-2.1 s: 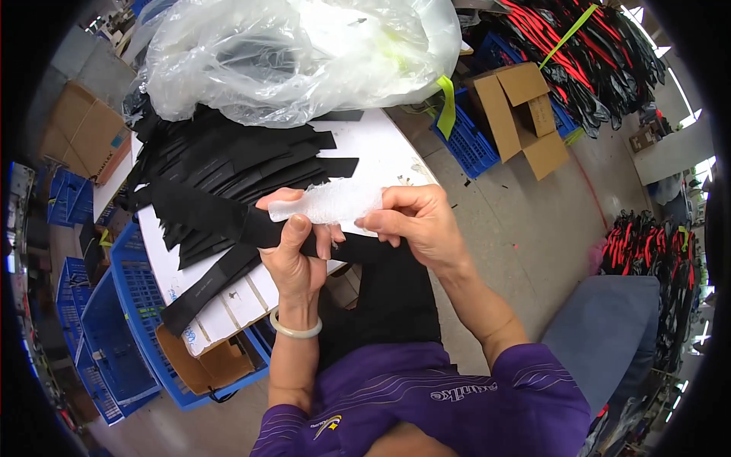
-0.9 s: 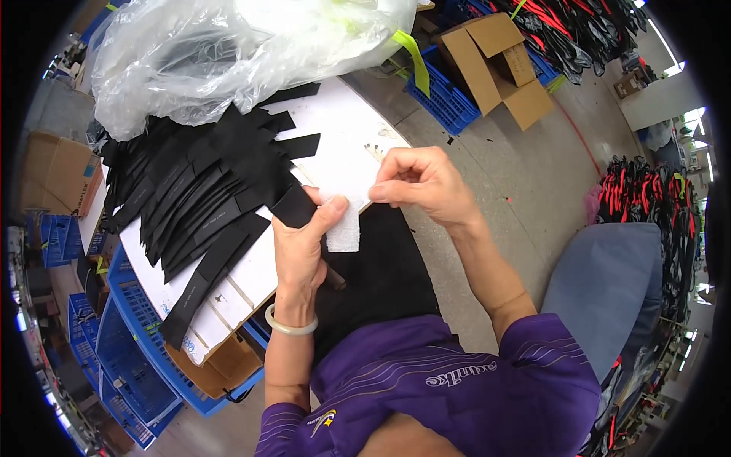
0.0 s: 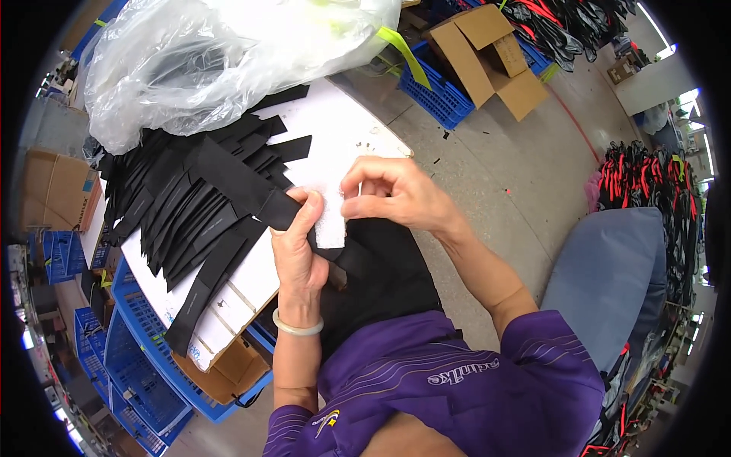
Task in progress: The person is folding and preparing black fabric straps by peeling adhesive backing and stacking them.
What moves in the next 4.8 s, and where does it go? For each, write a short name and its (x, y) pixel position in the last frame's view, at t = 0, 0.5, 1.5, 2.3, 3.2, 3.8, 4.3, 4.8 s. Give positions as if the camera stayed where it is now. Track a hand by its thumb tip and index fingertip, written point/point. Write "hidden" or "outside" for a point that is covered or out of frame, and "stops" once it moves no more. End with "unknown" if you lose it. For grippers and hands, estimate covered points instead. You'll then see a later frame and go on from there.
black fabric strap: (280, 213) (301, 213) (265, 235) (239, 246) (230, 245) (230, 243) (219, 245) (248, 258)
white foam strip: (329, 211) (345, 197) (308, 212) (303, 245) (271, 252) hidden hidden hidden
left hand: (311, 196)/(309, 194) (341, 198)/(335, 193) (287, 209)/(300, 199) (191, 236)/(230, 230) (186, 230)/(220, 230) (179, 233)/(211, 229) (169, 231)/(199, 234) (244, 273)/(232, 258)
right hand: (352, 204)/(350, 194) (379, 180)/(380, 164) (310, 229)/(321, 221) (295, 258)/(307, 238) (289, 264)/(280, 250) (303, 279)/(280, 251) (297, 273)/(262, 245) (323, 275)/(310, 264)

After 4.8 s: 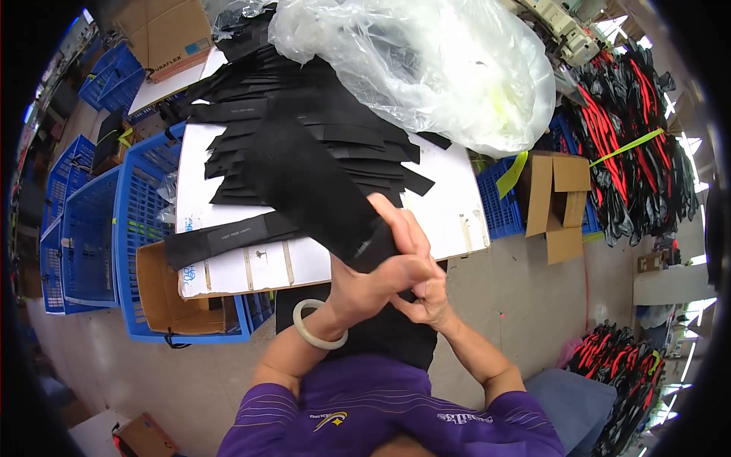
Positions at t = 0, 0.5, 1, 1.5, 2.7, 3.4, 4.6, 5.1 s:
black fabric strap: (365, 242) (388, 256) (403, 247) (396, 243) (406, 263) (380, 222) (388, 245) (388, 245)
left hand: (426, 262)/(401, 240) (465, 284)/(431, 262) (453, 264)/(423, 246) (421, 233)/(437, 198) (447, 287)/(445, 270) (365, 176)/(404, 186) (390, 275)/(403, 243) (387, 270)/(406, 240)
right hand: (386, 294)/(392, 279) (392, 290)/(388, 257) (393, 299)/(399, 277) (397, 287)/(406, 268) (417, 268)/(423, 251) (402, 256)/(408, 249) (420, 268)/(422, 245) (419, 266)/(420, 245)

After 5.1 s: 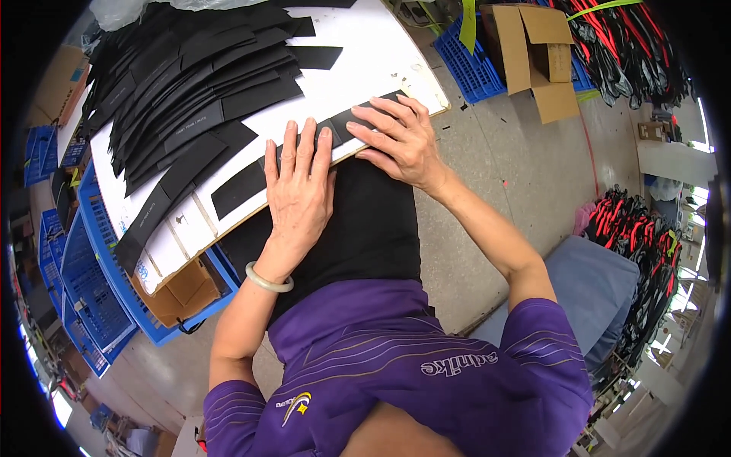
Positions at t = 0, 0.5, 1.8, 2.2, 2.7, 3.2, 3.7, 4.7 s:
black fabric strap: (311, 144) (309, 144) (309, 147) (303, 152) (302, 154) (291, 158) (306, 150) (157, 206)
left hand: (324, 174)/(328, 131) (327, 170)/(326, 133) (336, 174)/(330, 129) (341, 168)/(332, 131) (352, 164)/(341, 126) (353, 167)/(338, 126) (347, 170)/(335, 130) (171, 212)/(163, 179)

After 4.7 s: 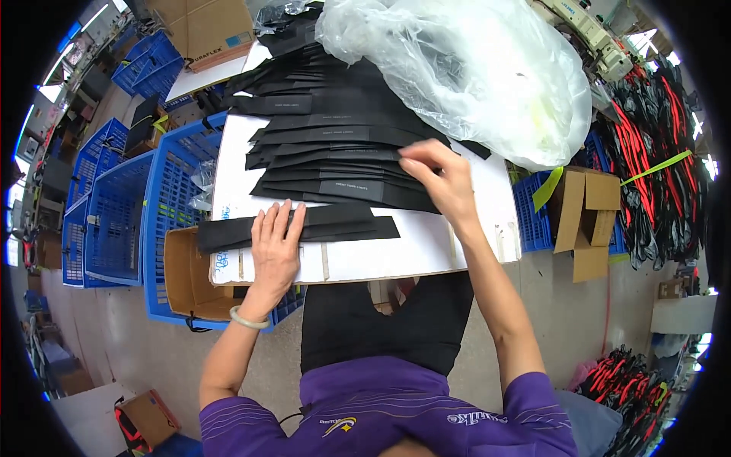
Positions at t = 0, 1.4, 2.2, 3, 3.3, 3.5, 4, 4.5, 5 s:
black fabric strap: (286, 224) (308, 225) stops
black fabric strap: hidden (408, 204) (424, 186) (440, 173) (411, 176) (395, 180) (383, 194) (383, 185) (359, 209)
white foam strip: hidden hidden hidden hidden hidden hidden (514, 73) (429, 179) (394, 211)
left hand: (288, 235)/(303, 207) (410, 178)/(414, 179) (409, 141)/(433, 145) (411, 129)/(432, 134) (405, 129)/(413, 166) (392, 136)/(401, 173) (389, 158)/(391, 179) (428, 184)/(423, 165) (381, 193)/(380, 198)
right hand: (407, 165)/(407, 157) (441, 227)/(440, 230) (448, 210)/(453, 206) (447, 216)/(468, 190) (439, 209)/(448, 193) (521, 92)/(520, 90) (517, 87)/(517, 93) (441, 200)/(450, 186) (400, 235)/(411, 224)

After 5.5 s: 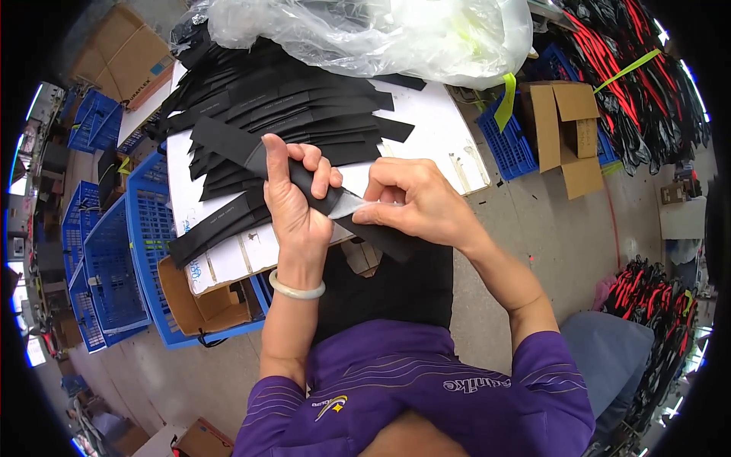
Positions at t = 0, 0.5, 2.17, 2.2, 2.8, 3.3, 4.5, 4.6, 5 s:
black fabric strap: (299, 179) (285, 190) (352, 223) (356, 224) (371, 202) (380, 200) (374, 205) stops
left hand: (261, 139)/(296, 159) (240, 150)/(268, 165) (400, 229)/(372, 226) (404, 232)/(376, 229) (384, 257)/(380, 243) (377, 234)/(384, 201) (388, 224)/(396, 197) (391, 224)/(398, 197) (393, 225)/(404, 196)
right hand: (359, 217)/(377, 205) (361, 225)/(383, 209) (380, 254)/(385, 244) (381, 255)/(386, 245) (403, 195)/(401, 188) (426, 217)/(425, 197) stops

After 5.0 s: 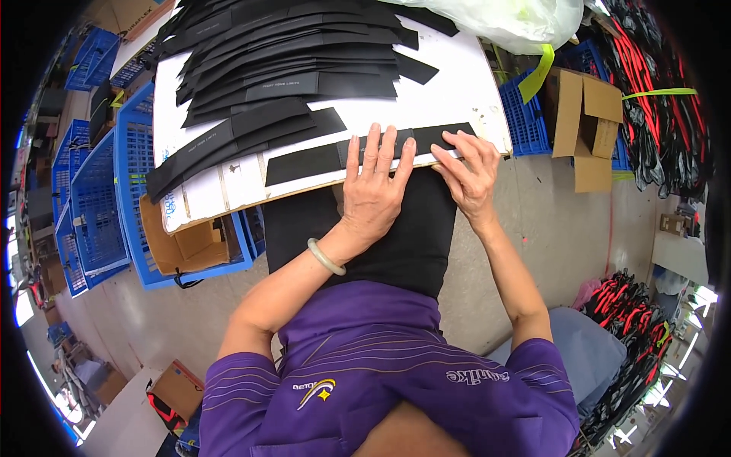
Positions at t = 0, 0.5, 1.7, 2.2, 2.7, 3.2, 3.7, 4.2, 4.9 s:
black fabric strap: (372, 149) (373, 149) (383, 147) (377, 148) (362, 158) (218, 133) (226, 128) (240, 129) (240, 129)
left hand: (394, 173)/(411, 143) (391, 172)/(408, 142) (385, 174)/(407, 143) (381, 178)/(409, 143) (390, 175)/(406, 149) (216, 159)/(218, 130) (206, 152)/(214, 127) (341, 144)/(355, 129) (433, 109)/(433, 105)
right hand: (437, 167)/(436, 150) (436, 167)/(434, 151) (453, 138)/(461, 120) (464, 141)/(476, 129) (466, 143)/(480, 133) (440, 133)/(441, 126) (433, 111)/(443, 121) (428, 107)/(437, 120) (437, 115)/(446, 124)

